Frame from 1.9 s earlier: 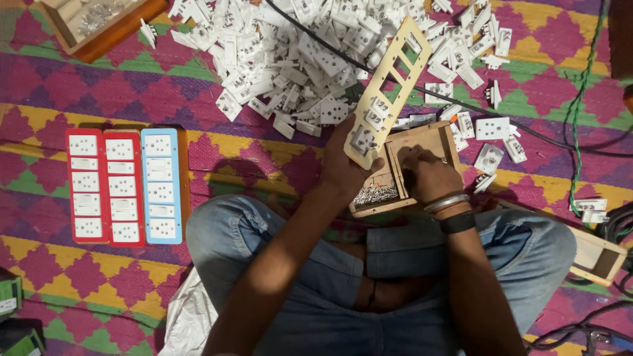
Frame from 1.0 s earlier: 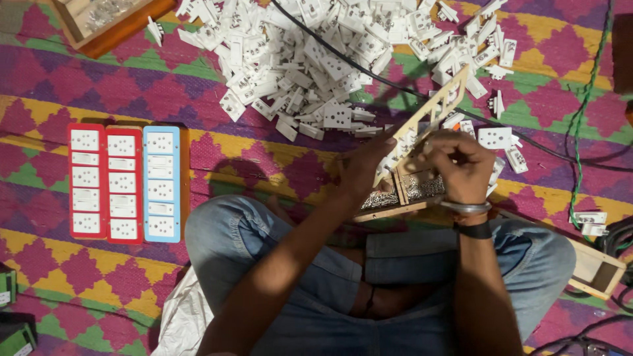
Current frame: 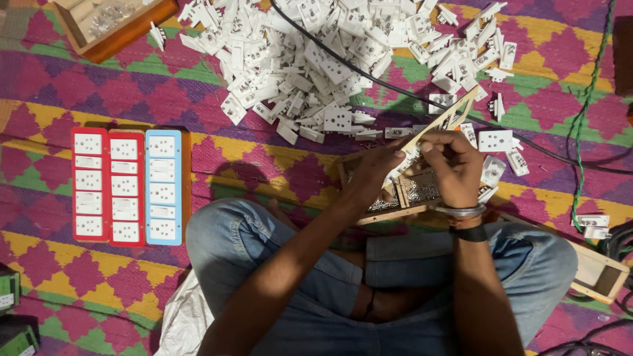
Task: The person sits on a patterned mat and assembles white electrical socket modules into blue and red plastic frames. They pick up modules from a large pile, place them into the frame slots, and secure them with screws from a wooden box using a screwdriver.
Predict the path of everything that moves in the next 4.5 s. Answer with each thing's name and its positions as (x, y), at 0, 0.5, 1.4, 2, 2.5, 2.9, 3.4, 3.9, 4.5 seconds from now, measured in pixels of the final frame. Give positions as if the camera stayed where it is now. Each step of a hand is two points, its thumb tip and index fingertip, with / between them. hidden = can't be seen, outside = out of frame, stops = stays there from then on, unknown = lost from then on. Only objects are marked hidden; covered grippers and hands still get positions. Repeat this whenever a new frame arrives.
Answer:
blue plastic switchboard frame with cream back: (431, 129) (439, 134) (417, 121) (430, 127) (430, 130) (428, 130) (427, 129) (428, 131) (442, 133)
left hand: (401, 154)/(405, 141) (404, 158)/(407, 145) (387, 140)/(388, 135) (401, 150)/(395, 147) (402, 151)/(396, 151) (399, 149)/(397, 149) (399, 149)/(397, 150) (403, 153)/(398, 154) (418, 180)/(416, 154)
right hand: (424, 147)/(427, 141) (432, 143)/(440, 142) (415, 182)/(414, 175) (416, 157)/(418, 153) (412, 152)/(414, 147) (412, 153)/(416, 150) (411, 151)/(419, 147) (420, 147)/(431, 144) (464, 133)/(449, 136)

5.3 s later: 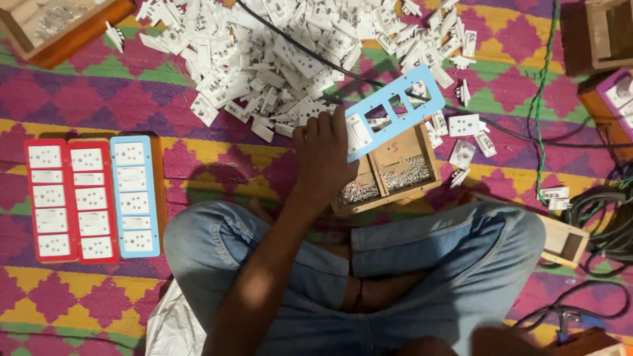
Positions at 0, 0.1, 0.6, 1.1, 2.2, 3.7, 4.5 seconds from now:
blue plastic switchboard frame with cream back: (384, 113) (383, 111) (376, 107) (382, 119) (363, 107) (387, 123) (378, 106)
white five-pin socket module: (463, 126) (463, 126) (463, 126) (470, 117) (438, 132) (388, 123) (374, 108)
left hand: (354, 153)/(338, 105) (354, 153)/(339, 104) (345, 148)/(331, 100) (346, 153)/(343, 106) (334, 148)/(324, 100) (353, 157)/(349, 107) (351, 147)/(333, 97)
right hand: (458, 345)/(426, 310) (425, 322)/(402, 290) (444, 142)/(443, 142) (480, 113)/(489, 107) (436, 149)/(436, 120) (395, 128)/(396, 109) (380, 170)/(380, 163)

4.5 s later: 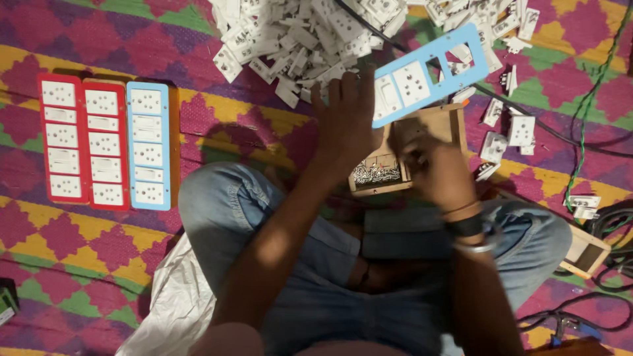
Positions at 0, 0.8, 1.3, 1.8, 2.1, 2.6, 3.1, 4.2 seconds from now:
blue plastic switchboard frame with cream back: (415, 81) (414, 94) (415, 102) (419, 107) (424, 99) (413, 92) (412, 96) (405, 93)
white five-pin socket module: (411, 83) (412, 96) (415, 103) (419, 107) (423, 100) (412, 93) (411, 98) (407, 93)
left hand: (378, 123)/(369, 65) (375, 128)/(375, 73) (374, 137)/(379, 80) (378, 140)/(385, 85) (382, 136)/(382, 84) (372, 126)/(370, 76) (373, 129)/(374, 78) (373, 130)/(368, 78)
right hand: (405, 152)/(406, 144) (382, 173)/(377, 164) (433, 129)/(432, 121) (427, 126)/(429, 123) (432, 117)/(446, 122) (376, 166)/(380, 159) (377, 170)/(378, 156) (377, 162)/(378, 155)

